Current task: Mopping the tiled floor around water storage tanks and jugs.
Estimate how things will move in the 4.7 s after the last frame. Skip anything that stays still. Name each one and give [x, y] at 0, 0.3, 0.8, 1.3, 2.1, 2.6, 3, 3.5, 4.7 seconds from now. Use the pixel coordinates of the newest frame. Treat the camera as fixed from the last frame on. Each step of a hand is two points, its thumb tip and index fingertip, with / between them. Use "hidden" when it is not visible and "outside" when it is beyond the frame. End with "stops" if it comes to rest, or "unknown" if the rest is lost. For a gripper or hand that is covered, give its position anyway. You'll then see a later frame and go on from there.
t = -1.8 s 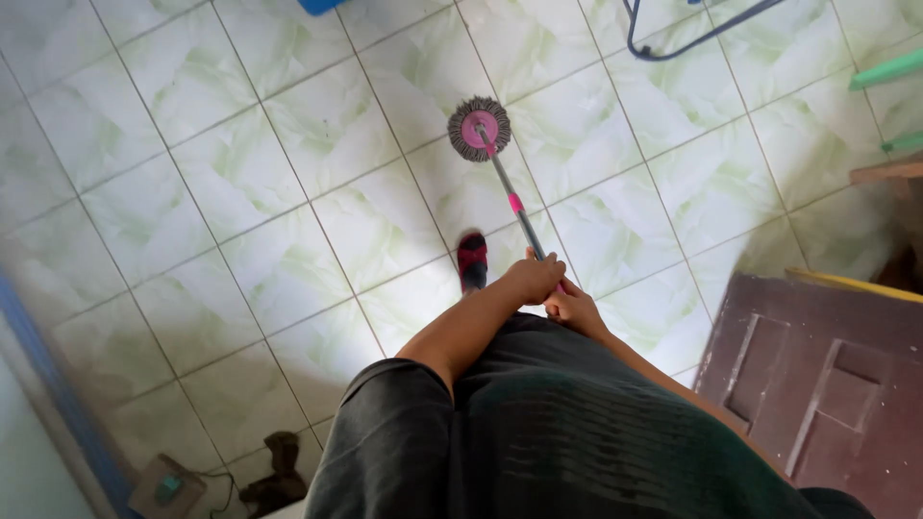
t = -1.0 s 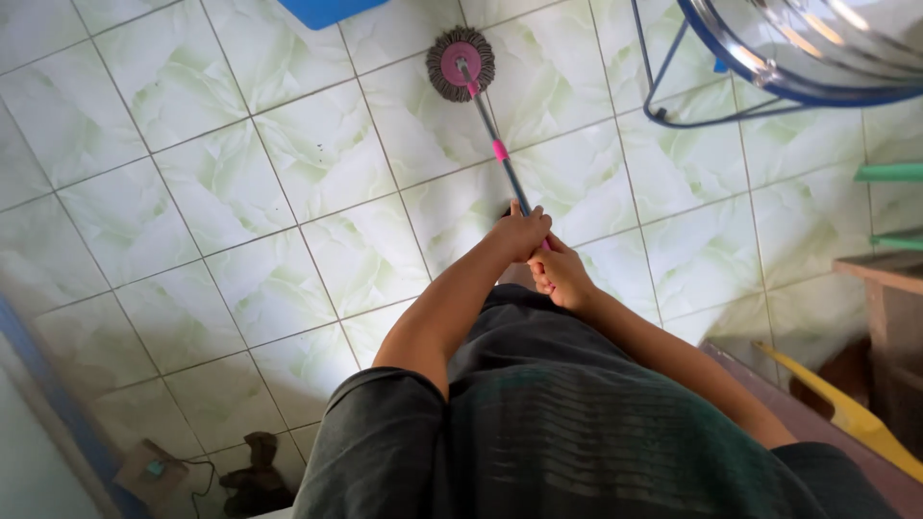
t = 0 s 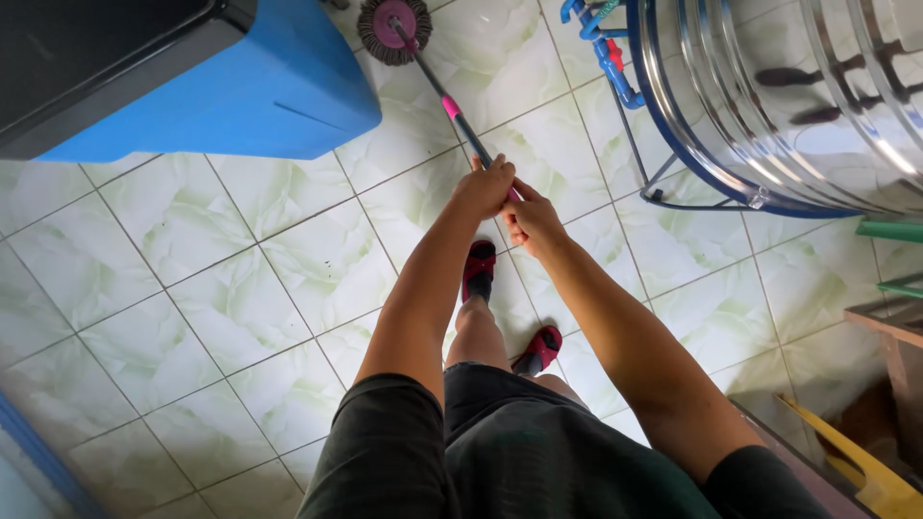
pink spin mop with gray head: [450, 105] [528, 153] [627, 317] [615, 240] [593, 124] [666, 347] [651, 409] [592, 265] [583, 430]
left hand: [504, 200]/[506, 176] [575, 260]/[578, 230] [659, 427]/[661, 411] [643, 353]/[651, 328] [601, 241]/[614, 217] [623, 443]/[644, 433] outside/[642, 502] [586, 359]/[597, 347] outside/[553, 517]
right hand: [505, 217]/[507, 180] [579, 276]/[584, 239] [682, 455]/[681, 417] [655, 368]/[654, 333] [608, 248]/[620, 218] [634, 471]/[650, 442] outside [594, 390]/[602, 354] outside

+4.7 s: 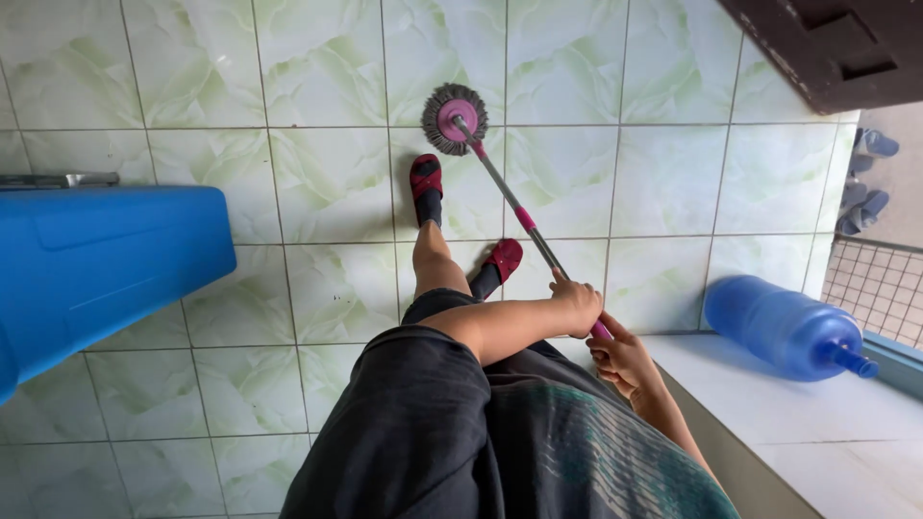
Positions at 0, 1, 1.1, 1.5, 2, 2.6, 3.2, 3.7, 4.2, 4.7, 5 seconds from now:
pink spin mop with gray head: [524, 218] [604, 172] [593, 189] [592, 222] [581, 238] [625, 163] [578, 267] [529, 325] [631, 167] [685, 126] [650, 205]
left hand: [576, 326]/[579, 295] [612, 281]/[622, 257] [607, 296]/[614, 268] [587, 339]/[601, 316] [573, 340]/[587, 321] [560, 244]/[579, 239] [518, 371]/[541, 350] [474, 417]/[485, 403] [577, 256]/[591, 248] [609, 208]/[626, 205] [581, 301]/[599, 288]
right hand: [584, 340]/[584, 306] [627, 291]/[634, 259] [621, 305]/[624, 272] [601, 349]/[609, 321] [583, 346]/[590, 322] [570, 255]/[586, 238] [535, 380]/[551, 358] [489, 434]/[502, 412] [596, 258]/[607, 244] [636, 204]/[646, 201] [610, 299]/[619, 290]

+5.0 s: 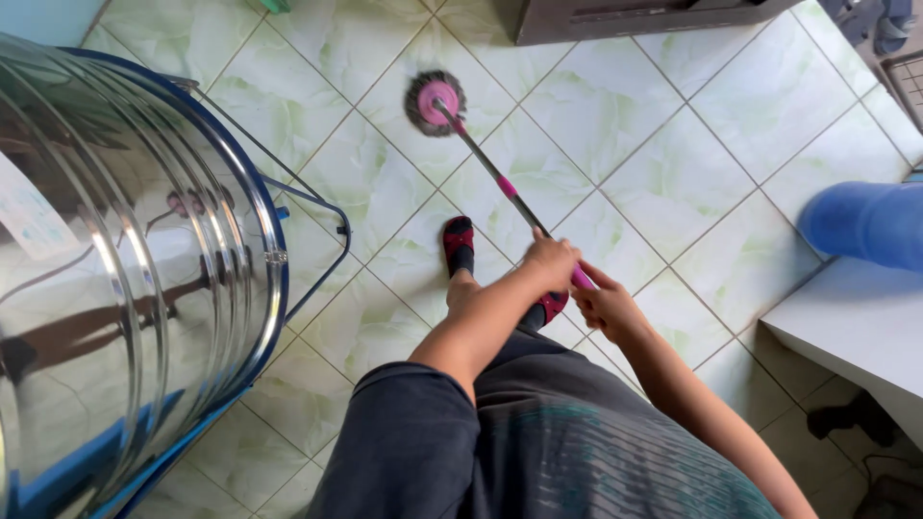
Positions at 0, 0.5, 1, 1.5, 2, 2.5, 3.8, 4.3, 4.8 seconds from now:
pink spin mop with gray head: [506, 186] [596, 220] [545, 20] outside outside [526, 10] outside outside outside
left hand: [572, 293]/[571, 261] [650, 336]/[651, 309] [588, 138]/[591, 114] [518, 3]/outside [504, 92]/[514, 79] [450, 99]/[472, 104] outside outside outside
right hand: [574, 292]/[576, 261] [664, 333]/[664, 304] [597, 111]/[596, 92] outside [505, 47]/[516, 37] [449, 75]/[481, 84] outside outside outside

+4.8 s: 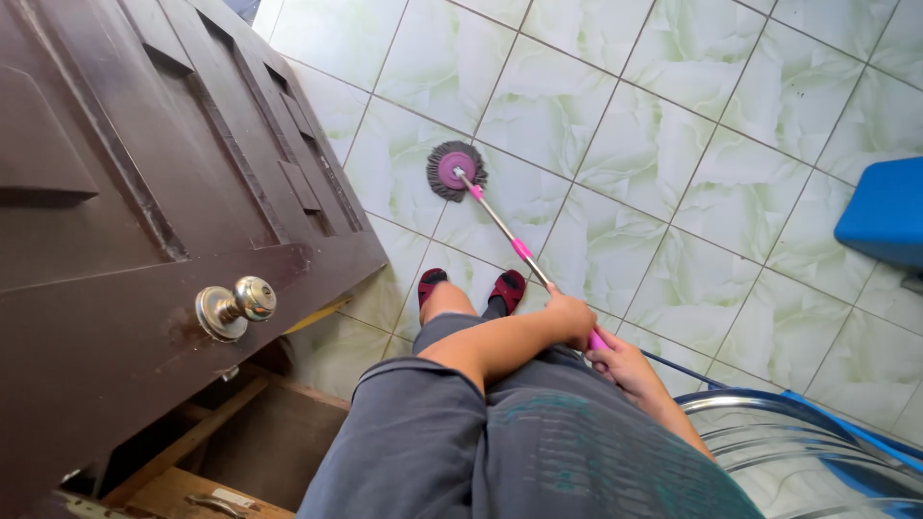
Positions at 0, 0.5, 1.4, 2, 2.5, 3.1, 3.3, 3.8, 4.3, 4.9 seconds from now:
pink spin mop with gray head: [519, 248] [468, 118] [488, 77] [529, 151] [501, 15] [500, 71] [493, 143] [488, 167] [494, 36] [495, 15]
left hand: [574, 346]/[578, 325] [527, 208]/[529, 187] [541, 188]/[544, 168] [539, 250]/[550, 235] [472, 128]/[499, 109] [476, 181]/[497, 162] [475, 247]/[497, 230] [476, 268]/[493, 251] [472, 145]/[489, 136] [477, 130]/[496, 119]
right hand: [588, 353]/[584, 321] [529, 204]/[525, 177] [539, 172]/[543, 151] [545, 253]/[553, 231] [475, 105]/[488, 91] [475, 171]/[495, 156] [478, 251]/[496, 231] [480, 277]/[494, 256] [472, 140]/[489, 126] [475, 115]/[496, 102]

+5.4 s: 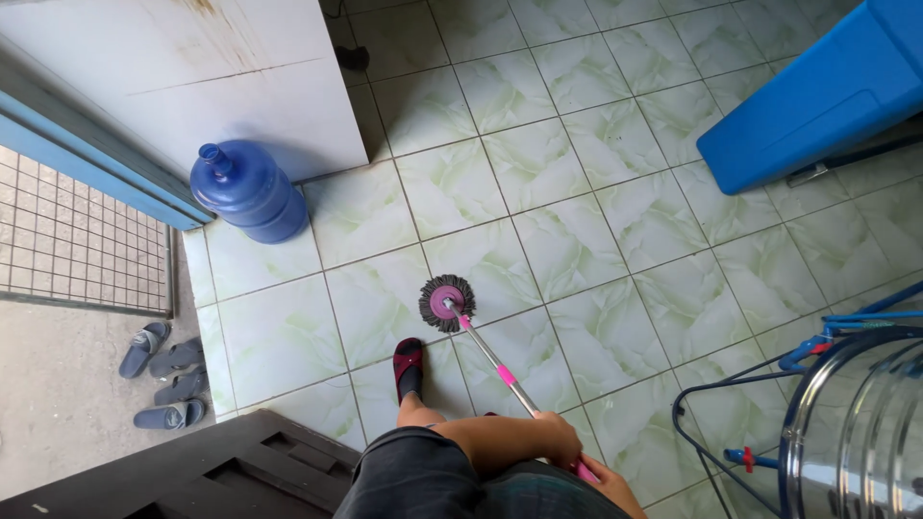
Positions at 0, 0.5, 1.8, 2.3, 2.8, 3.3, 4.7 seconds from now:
pink spin mop with gray head: [506, 375] [460, 281] [542, 309] [490, 223] [441, 150] [434, 115] [435, 20]
left hand: [561, 477]/[562, 458] [508, 365]/[512, 347] [598, 402]/[598, 387] [528, 304]/[529, 285] [466, 215]/[468, 209] [459, 166]/[465, 160] [449, 84]/[461, 76]
right hand: [574, 476]/[574, 449] [511, 361]/[509, 342] [612, 407]/[607, 385] [527, 301]/[524, 283] [458, 214]/[465, 202] [457, 166]/[456, 160] [453, 60]/[450, 55]

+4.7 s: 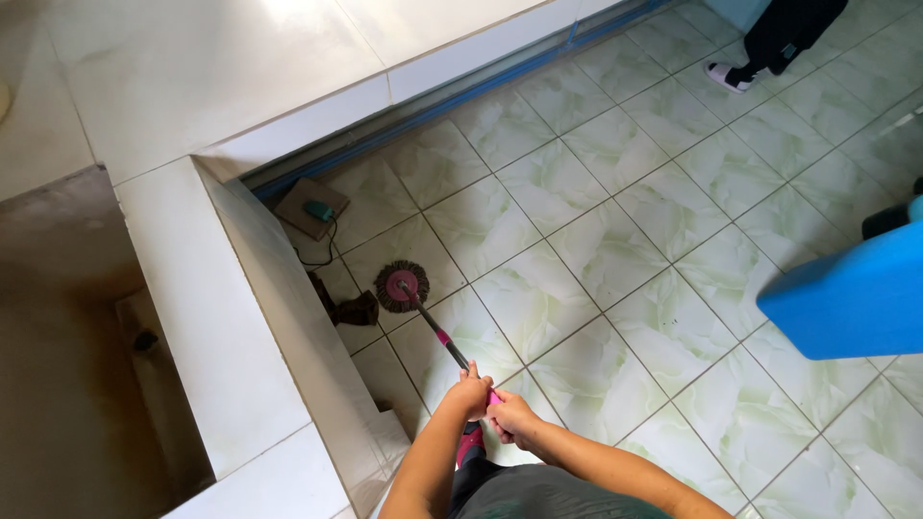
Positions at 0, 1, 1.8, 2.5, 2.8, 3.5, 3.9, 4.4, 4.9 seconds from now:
pink spin mop with gray head: [443, 336] outside outside outside outside outside outside outside outside
left hand: [482, 410]/[491, 385] outside outside outside outside outside outside outside outside
right hand: [489, 415]/[481, 401] outside outside outside outside outside outside outside outside

